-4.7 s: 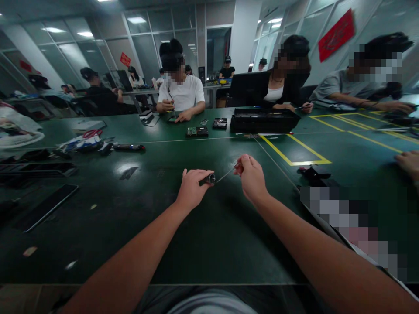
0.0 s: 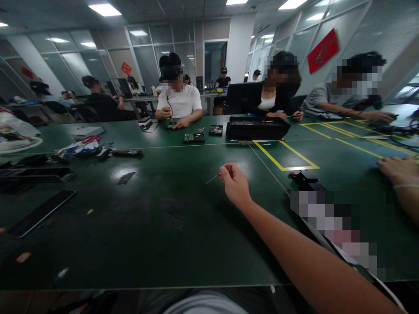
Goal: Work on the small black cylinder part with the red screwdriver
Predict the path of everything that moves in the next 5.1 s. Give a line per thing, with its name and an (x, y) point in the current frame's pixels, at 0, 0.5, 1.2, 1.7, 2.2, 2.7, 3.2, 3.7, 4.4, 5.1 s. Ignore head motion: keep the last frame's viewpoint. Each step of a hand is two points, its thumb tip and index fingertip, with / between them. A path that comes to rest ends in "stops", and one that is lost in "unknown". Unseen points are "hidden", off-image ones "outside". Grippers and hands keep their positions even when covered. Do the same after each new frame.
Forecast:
small black cylinder part: hidden hidden (119, 186) (194, 178) (199, 181) (200, 182) (199, 183) (201, 185) (199, 182) (199, 182)
right hand: (222, 167)/(220, 171) (222, 167)/(220, 171) (222, 167)/(220, 171) (225, 166)/(224, 166) (227, 164)/(225, 171) (221, 169)/(220, 171) (216, 175)/(214, 174) (218, 172)/(214, 174) (218, 174)/(213, 169) (217, 176)/(213, 168)

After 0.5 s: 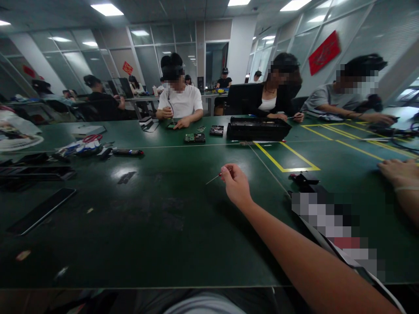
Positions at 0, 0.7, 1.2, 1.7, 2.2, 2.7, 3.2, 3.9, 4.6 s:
small black cylinder part: hidden (120, 185) (194, 178) (199, 182) (200, 182) (199, 183) (202, 185) (199, 182) (200, 182)
right hand: (223, 167)/(220, 172) (223, 167)/(221, 171) (225, 166)/(224, 167) (227, 165)/(226, 172) (222, 169)/(221, 171) (217, 175)/(215, 174) (219, 172)/(215, 175) (219, 174)/(214, 169) (217, 176)/(214, 168)

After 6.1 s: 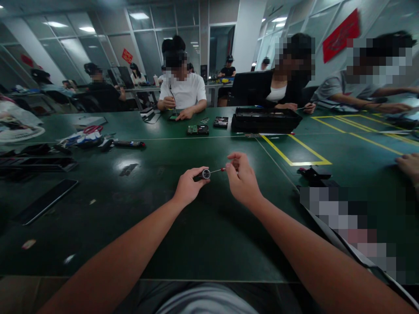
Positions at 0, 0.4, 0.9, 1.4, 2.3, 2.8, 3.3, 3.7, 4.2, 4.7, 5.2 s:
red screwdriver: (224, 168) (233, 164) (229, 164) (227, 165) (225, 168) (231, 164) (228, 165) (225, 166) (230, 165) (229, 165) (226, 166)
right hand: (227, 163)/(225, 159) (241, 153)/(238, 160) (234, 156)/(231, 161) (231, 158)/(228, 162) (229, 161)/(226, 160) (239, 154)/(236, 161) (233, 157)/(229, 162) (228, 161)/(226, 163) (235, 156)/(231, 163) (234, 156)/(231, 160) (229, 158)/(226, 163)

